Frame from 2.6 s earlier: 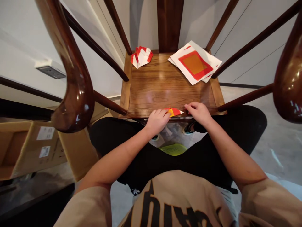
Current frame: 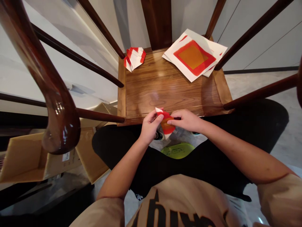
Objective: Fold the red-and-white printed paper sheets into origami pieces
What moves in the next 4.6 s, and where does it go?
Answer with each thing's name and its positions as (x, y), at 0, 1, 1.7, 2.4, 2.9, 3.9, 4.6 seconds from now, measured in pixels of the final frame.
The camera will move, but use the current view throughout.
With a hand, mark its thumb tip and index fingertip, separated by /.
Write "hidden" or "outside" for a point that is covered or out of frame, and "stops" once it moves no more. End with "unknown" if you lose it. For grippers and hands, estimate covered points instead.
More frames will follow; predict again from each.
red, gold and white folded paper: (166, 122) (172, 110) (169, 114) stops
left hand: (163, 115)/(163, 111) (159, 113)/(161, 110) (160, 114)/(163, 114) (162, 115)/(165, 113) (163, 115)/(164, 116) (155, 109)/(157, 111) (155, 109)/(159, 118)
right hand: (166, 122)/(175, 126) (174, 108)/(174, 110) (172, 114)/(169, 112) (171, 119)/(171, 116) (171, 120)/(170, 117) (174, 110)/(173, 109) (172, 113)/(174, 112)

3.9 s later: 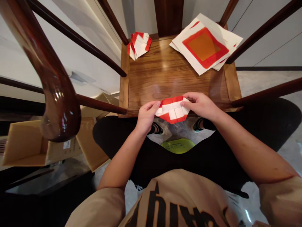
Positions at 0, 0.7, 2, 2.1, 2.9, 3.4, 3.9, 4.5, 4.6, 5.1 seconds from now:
red, gold and white folded paper: (172, 109) (172, 109) (174, 116) (174, 116) (179, 120) (179, 120) (179, 120) (178, 113) (177, 113) (179, 99)
left hand: (160, 101)/(162, 103) (160, 101)/(163, 111) (164, 106)/(165, 113) (164, 106)/(165, 111) (170, 109)/(171, 112) (166, 108)/(167, 112) (168, 107)/(168, 109) (172, 110)/(171, 116) (171, 109)/(171, 114) (182, 118)/(179, 105)
right hand: (180, 103)/(178, 102) (178, 106)/(179, 106) (180, 112)/(178, 112) (180, 112)/(178, 111) (176, 110)/(176, 113) (176, 109)/(175, 111) (177, 107)/(175, 112) (180, 100)/(178, 104) (179, 102)/(177, 104) (188, 90)/(186, 95)

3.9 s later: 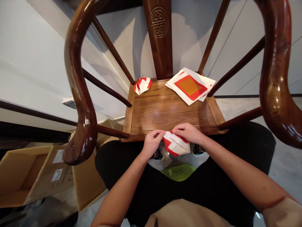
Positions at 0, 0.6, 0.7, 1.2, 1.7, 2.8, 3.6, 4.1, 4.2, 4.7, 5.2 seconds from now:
red, gold and white folded paper: (176, 143) (175, 136) (174, 137) (176, 124) (172, 126) (167, 123) (168, 125) (167, 127) stops
left hand: (166, 132)/(166, 133) (169, 134)/(170, 139) (168, 133)/(169, 137) (179, 141)/(175, 130) (171, 136)/(172, 132) (162, 128)/(162, 127) (159, 127)/(159, 126) (159, 129)/(162, 124) (165, 132)/(167, 127) (168, 132)/(166, 127) (169, 132)/(168, 124)
right hand: (173, 132)/(172, 135) (176, 125)/(174, 129) (175, 127)/(174, 129) (182, 117)/(181, 121) (187, 118)/(182, 116) (176, 122)/(174, 120) (176, 121)/(174, 119) (175, 127)/(173, 125) (175, 127)/(173, 125) (180, 124)/(177, 125) (174, 130)/(174, 128)

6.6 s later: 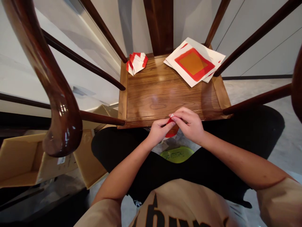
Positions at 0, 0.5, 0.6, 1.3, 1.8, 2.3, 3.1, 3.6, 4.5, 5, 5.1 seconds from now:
red, gold and white folded paper: (172, 129) (161, 119) (162, 122) (166, 123) (168, 122) (169, 121) (171, 123) (173, 120) (173, 118) (170, 115) (169, 114)
left hand: (177, 122)/(177, 122) (159, 112)/(161, 111) (160, 112)/(162, 112) (153, 109)/(155, 110) (158, 110)/(160, 110) (161, 112)/(165, 114) (164, 117)/(165, 122) (166, 117)/(167, 117) (165, 116)/(166, 118) (166, 117)/(167, 117) (164, 115)/(164, 116)
right hand: (173, 117)/(168, 118) (166, 123)/(165, 115) (166, 123)/(165, 117) (168, 120)/(168, 120) (169, 117)/(169, 120) (172, 117)/(170, 118) (172, 120)/(172, 121) (173, 116)/(170, 117) (171, 117)/(177, 121) (172, 115)/(179, 119) (173, 112)/(177, 118)

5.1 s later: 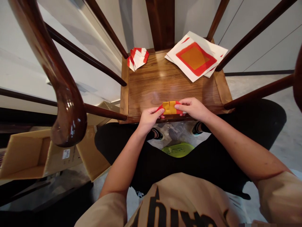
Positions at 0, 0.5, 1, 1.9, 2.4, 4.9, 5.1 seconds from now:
red, gold and white folded paper: (170, 108) (169, 105) (166, 104) (166, 99) (172, 96) (151, 58) (151, 58)
left hand: (165, 109)/(165, 111) (163, 107)/(165, 111) (162, 108)/(163, 110) (158, 105)/(160, 115) (168, 105)/(171, 113) (138, 51)/(137, 52) (139, 51)/(138, 50)
right hand: (174, 106)/(178, 112) (177, 103)/(179, 109) (175, 104)/(178, 112) (182, 93)/(182, 104) (179, 94)/(177, 100) (180, 94)/(176, 97) (180, 94)/(177, 98)

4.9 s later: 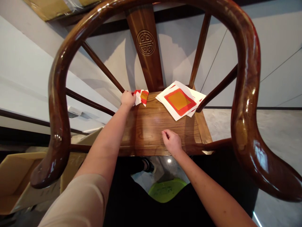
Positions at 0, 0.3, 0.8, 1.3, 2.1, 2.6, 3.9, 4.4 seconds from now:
red-and-white partly folded paper: (137, 97) (137, 97) (138, 98) (144, 109) (156, 133) stops
right hand: (164, 132)/(161, 134) (164, 132)/(161, 135) (163, 132)/(162, 135) (163, 132)/(162, 134) (160, 136)/(161, 131) (157, 142)/(156, 137) (162, 139)/(160, 138) (163, 136)/(162, 131)

